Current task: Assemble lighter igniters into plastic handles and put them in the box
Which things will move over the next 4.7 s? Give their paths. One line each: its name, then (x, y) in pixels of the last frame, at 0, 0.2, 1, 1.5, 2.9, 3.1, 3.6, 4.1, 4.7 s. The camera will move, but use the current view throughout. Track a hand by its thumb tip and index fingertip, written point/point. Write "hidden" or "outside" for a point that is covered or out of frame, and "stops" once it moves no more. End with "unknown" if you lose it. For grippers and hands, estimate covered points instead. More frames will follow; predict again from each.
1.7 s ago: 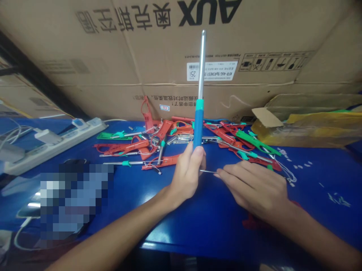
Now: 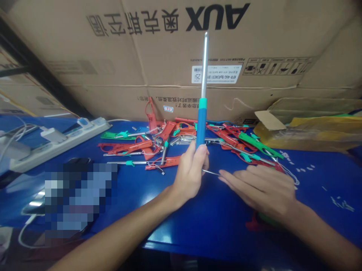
blue utility lighter with metal nozzle: (202, 111) (211, 114) (200, 113) (201, 117) (203, 114) (204, 115) (203, 115) (202, 114) (205, 124)
small red-handled screwdriver: (225, 177) (226, 179) (231, 175) (226, 175) (231, 172) (231, 171) (230, 171) (231, 170) (231, 175)
right hand: (230, 179)/(222, 175) (230, 182)/(222, 178) (226, 176)/(224, 180) (229, 180)/(220, 175) (219, 171)/(218, 177) (220, 170)/(218, 177) (220, 171)/(219, 177) (222, 174)/(225, 169) (226, 174)/(221, 177)

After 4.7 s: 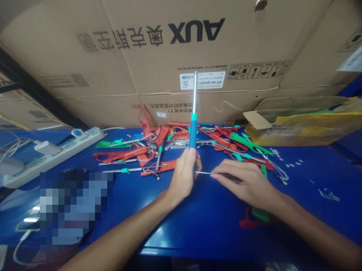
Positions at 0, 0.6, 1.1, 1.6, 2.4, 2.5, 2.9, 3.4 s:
blue utility lighter with metal nozzle: (193, 128) (197, 128) (186, 119) (234, 144) (222, 148) (224, 148) (222, 148) (286, 106)
small red-handled screwdriver: (218, 175) (215, 178) (221, 171) (218, 170) (213, 166) stops
left hand: (193, 148)/(199, 162) (194, 151)/(199, 169) (193, 145)/(191, 153) (222, 169)/(221, 167) (228, 188)/(233, 181) stops
right hand: (216, 175)/(212, 178) (209, 176)/(215, 182) (218, 172)/(219, 175) (216, 161)/(205, 158) (224, 151)/(227, 155) (228, 152)/(228, 154) (226, 151)/(226, 152) (272, 122)/(267, 127)

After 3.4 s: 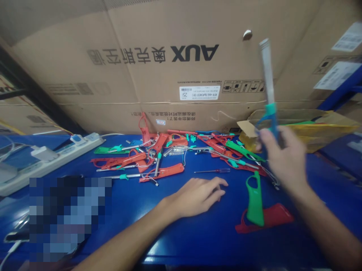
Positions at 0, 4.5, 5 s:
blue utility lighter with metal nozzle: (272, 118) (278, 123) (278, 123)
right hand: (261, 131)/(258, 136) (243, 152)/(234, 154) (242, 152)/(235, 154)

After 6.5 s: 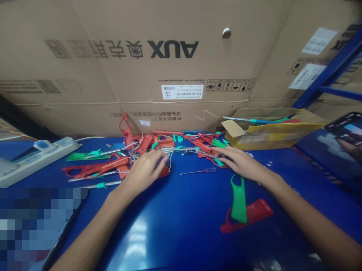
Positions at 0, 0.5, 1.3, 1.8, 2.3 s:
left hand: (168, 159)/(167, 161) (172, 165)/(167, 168) (177, 168)/(174, 171) (166, 154)/(166, 141) (173, 160)/(169, 139)
right hand: (220, 159)/(210, 150) (227, 148)/(223, 142) (221, 155)/(217, 151) (224, 166)/(226, 163) (225, 166)/(221, 157)

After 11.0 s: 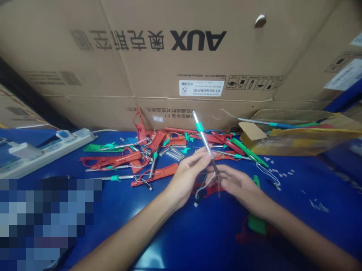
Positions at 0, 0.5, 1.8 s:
metal igniter tube with green collar and wires: (206, 143) (200, 155) (200, 160)
left hand: (213, 156)/(219, 158) (218, 159)/(219, 156) (222, 166)/(217, 161)
right hand: (222, 182)/(207, 170) (223, 173)/(216, 165) (233, 167)/(223, 164)

